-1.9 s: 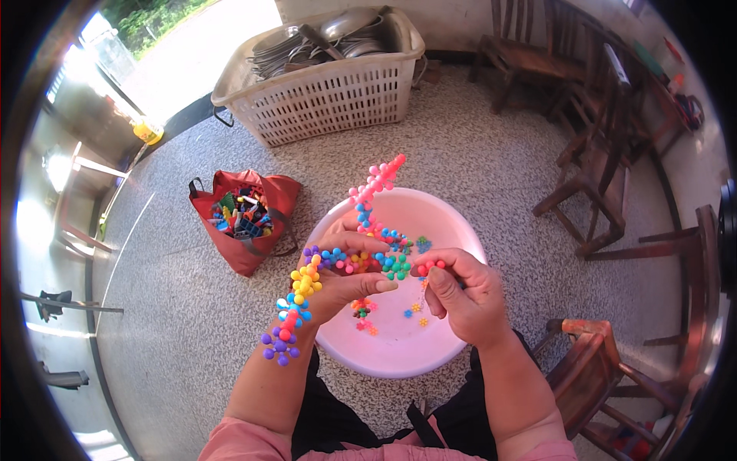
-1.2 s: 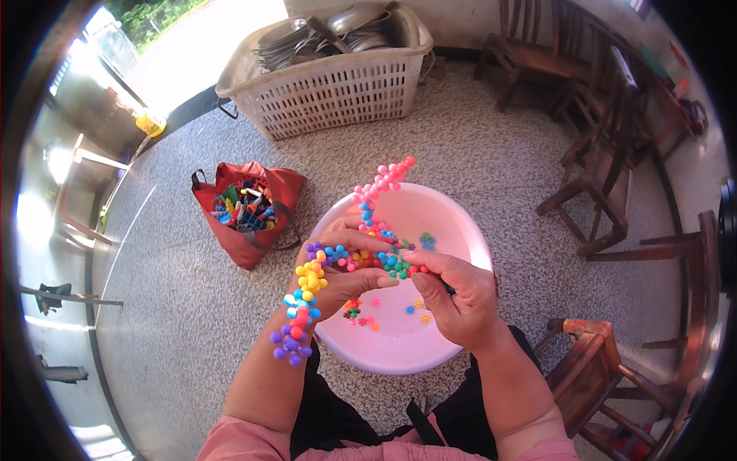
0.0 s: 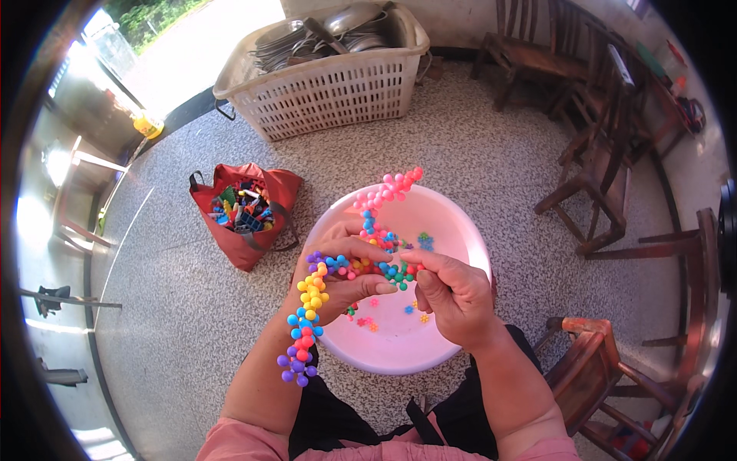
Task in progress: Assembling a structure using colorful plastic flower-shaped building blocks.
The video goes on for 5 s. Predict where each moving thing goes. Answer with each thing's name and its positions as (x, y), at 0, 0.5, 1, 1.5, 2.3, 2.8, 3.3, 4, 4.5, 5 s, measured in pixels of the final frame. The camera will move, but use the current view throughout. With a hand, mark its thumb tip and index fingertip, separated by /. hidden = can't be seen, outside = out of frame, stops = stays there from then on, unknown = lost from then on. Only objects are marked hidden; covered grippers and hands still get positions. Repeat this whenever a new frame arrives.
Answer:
multicolored branching flower-block structure: (355, 265) (358, 263) (358, 265) (363, 263) (363, 262) (364, 264) (364, 268) (365, 266) (370, 264) (372, 263)
left hand: (390, 293)/(386, 258) (396, 286)/(390, 258) (394, 291)/(389, 259) (394, 288)/(389, 259) (384, 287)/(384, 254) (387, 289)/(387, 258) (384, 296)/(387, 266) (385, 293)/(388, 263) (388, 277)/(392, 256) (390, 275)/(396, 256)
right hand: (418, 277)/(409, 260) (423, 274)/(411, 254) (418, 279)/(412, 257) (425, 269)/(415, 247) (464, 248)/(443, 240) (439, 279)/(425, 264) (441, 277)/(427, 264) (449, 278)/(433, 265) (430, 279)/(432, 260) (427, 280)/(427, 262)

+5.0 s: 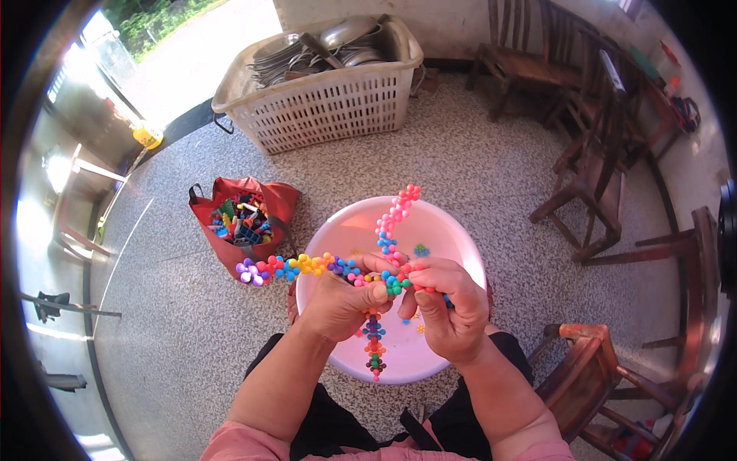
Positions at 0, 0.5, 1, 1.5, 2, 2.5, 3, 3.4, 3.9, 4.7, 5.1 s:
multicolored branching flower-block structure: (365, 277) (370, 280) (365, 281) (366, 282) (320, 259) (255, 280) (238, 284) (239, 292) (290, 265) (351, 266) (358, 254)
red flower block: (407, 270) (407, 274) (408, 278) (408, 281) (353, 241) (267, 283) (254, 299) (244, 312) (327, 252) (382, 290) (399, 249)
handful of colorful flower blocks: hidden hidden hidden hidden (426, 271) (442, 282) (348, 266) (353, 363) (401, 317) (467, 254) (468, 260)
left hand: (383, 288)/(388, 269) (384, 291)/(394, 273) (379, 293)/(388, 273) (382, 295)/(388, 276) (334, 244)/(336, 243) (250, 282)/(250, 278) (226, 291)/(229, 288) (226, 305)/(232, 298) (302, 257)/(303, 249) (358, 260)/(359, 257) (376, 256)/(378, 239)
right hand: (417, 292)/(417, 275) (423, 293)/(418, 277) (447, 285)/(429, 267) (438, 287)/(422, 275) (440, 267)/(435, 257) (447, 281)/(452, 278) (342, 275)/(349, 268) (341, 350)/(346, 351) (396, 300)/(386, 301) (468, 221)/(454, 221) (473, 225)/(454, 223)

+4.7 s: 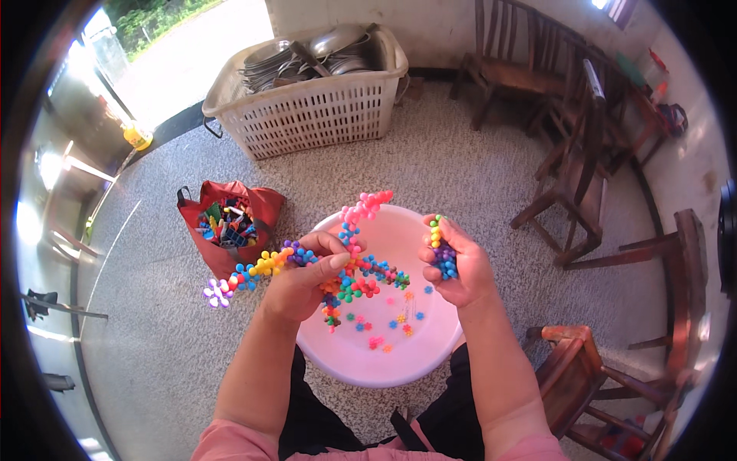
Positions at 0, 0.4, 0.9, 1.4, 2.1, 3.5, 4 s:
multicolored branching flower-block structure: (330, 263) (338, 252) (333, 251) (337, 249) (340, 252) (341, 257) (340, 259)
red flower block: (360, 286) (377, 248) hidden hidden hidden hidden hidden
handful of colorful flower blocks: (443, 254) (444, 260) (417, 269) (417, 268) (405, 276) hidden hidden
left hand: (338, 258)/(338, 255) (355, 254)/(357, 238) (370, 266)/(361, 238) (373, 258)/(365, 237) (376, 257)/(368, 241) (378, 256)/(372, 246) (377, 259)/(368, 252)
right hand: (444, 222)/(430, 223) (448, 226)/(430, 224) (412, 251)/(401, 244) (404, 260)/(403, 234) (400, 266)/(398, 244) stops

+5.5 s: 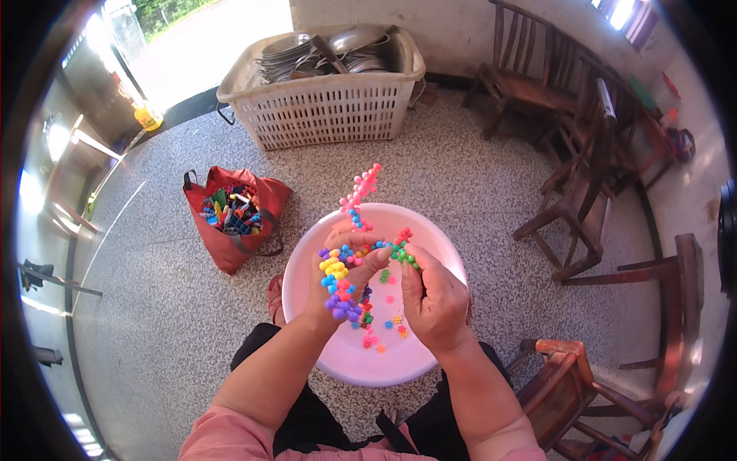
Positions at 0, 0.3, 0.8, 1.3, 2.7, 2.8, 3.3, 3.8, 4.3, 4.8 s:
multicolored branching flower-block structure: (355, 255) (359, 260) (367, 255) (353, 247) (376, 243) (380, 245) (395, 252) (404, 263) (405, 256) (406, 248)
handful of colorful flower blocks: hidden hidden hidden (424, 283) (424, 296) (423, 295) (431, 294) (427, 308) (433, 299) (443, 293)
left hand: (388, 253)/(376, 244) (391, 256)/(381, 247) (390, 261)/(382, 246) (364, 246)/(363, 235) (372, 243)/(375, 241) (375, 245)/(379, 243) (386, 256)/(387, 251) (395, 273)/(398, 254) (401, 275)/(404, 250) (401, 259)/(406, 243)
right hand: (410, 268)/(413, 247) (407, 267)/(412, 245) (410, 267)/(410, 243) (413, 268)/(412, 256) (421, 268)/(412, 259) (419, 267)/(411, 260) (427, 265)/(420, 258) (421, 276)/(413, 259) (427, 265)/(417, 259) (427, 271)/(423, 254)

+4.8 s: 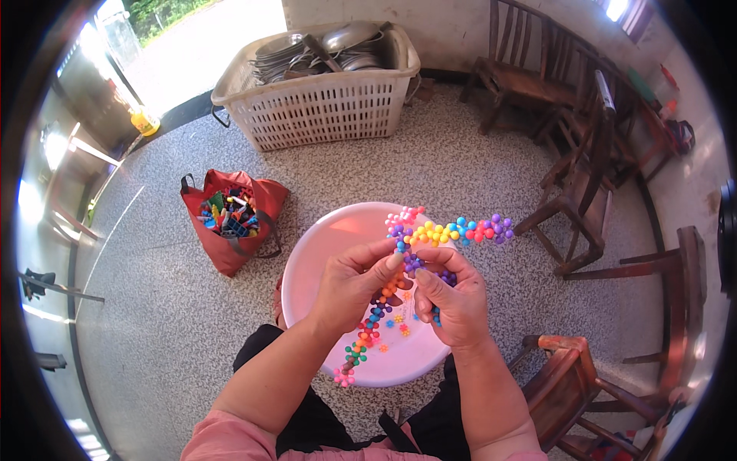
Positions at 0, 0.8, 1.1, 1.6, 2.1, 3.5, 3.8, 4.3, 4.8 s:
multicolored branching flower-block structure: (402, 248) (393, 250) (396, 253) (397, 253) (400, 253) (398, 280) (395, 292) (390, 297) (393, 300)
handful of colorful flower blocks: (440, 294) (431, 292) (428, 287) (428, 283) (425, 284) (439, 285) (449, 295) (440, 301) (440, 301)
left hand: (397, 259)/(403, 242) (385, 251)/(397, 240) (386, 253)/(396, 239) (392, 261)/(402, 239) (389, 258)/(404, 246) (398, 305)/(406, 289) (404, 347)/(403, 303) (399, 343)/(396, 309) (397, 327)/(395, 307)
right hand: (424, 271)/(419, 253) (406, 283)/(409, 266) (398, 279)/(405, 267) (401, 274)/(407, 264) (398, 271)/(405, 264) (445, 257)/(428, 255) (449, 278)/(433, 271) (422, 306)/(417, 293) (414, 310)/(409, 295)

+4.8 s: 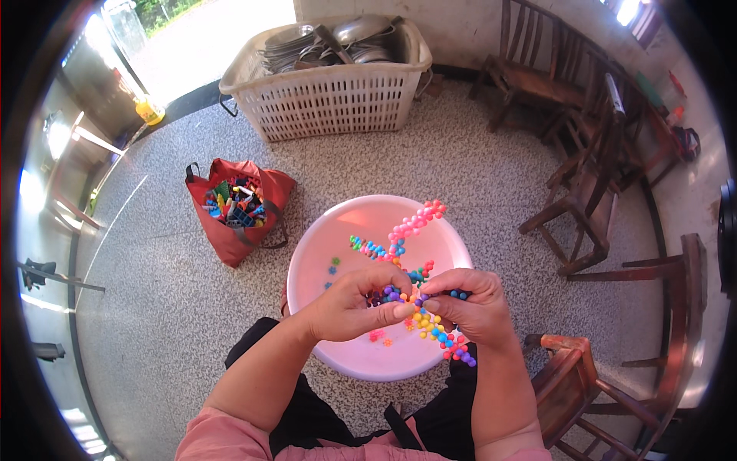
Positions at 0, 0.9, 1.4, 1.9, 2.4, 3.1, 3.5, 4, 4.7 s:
multicolored branching flower-block structure: (408, 293) (405, 285) (404, 288) (402, 287) (402, 278) (407, 283) (409, 275) (412, 280) (417, 284)
handful of colorful flower blocks: (455, 295) hidden hidden hidden (467, 288) (460, 301) (459, 311) (456, 306) (452, 311)
left hand: (411, 320)/(409, 300) (403, 271)/(408, 255) (400, 277)/(408, 274) (399, 278)/(409, 274) (396, 261)/(408, 254) (402, 283)/(416, 276) (404, 293)/(415, 263) (410, 301)/(421, 262) (409, 298)/(423, 279)
right hand: (428, 303)/(424, 288) (421, 274)/(413, 255) (423, 280)/(416, 257) (416, 278)/(409, 263) (460, 258)/(453, 243) (451, 271)/(443, 259) (450, 281)/(437, 262) (445, 304)/(436, 260) (438, 299)/(431, 271)

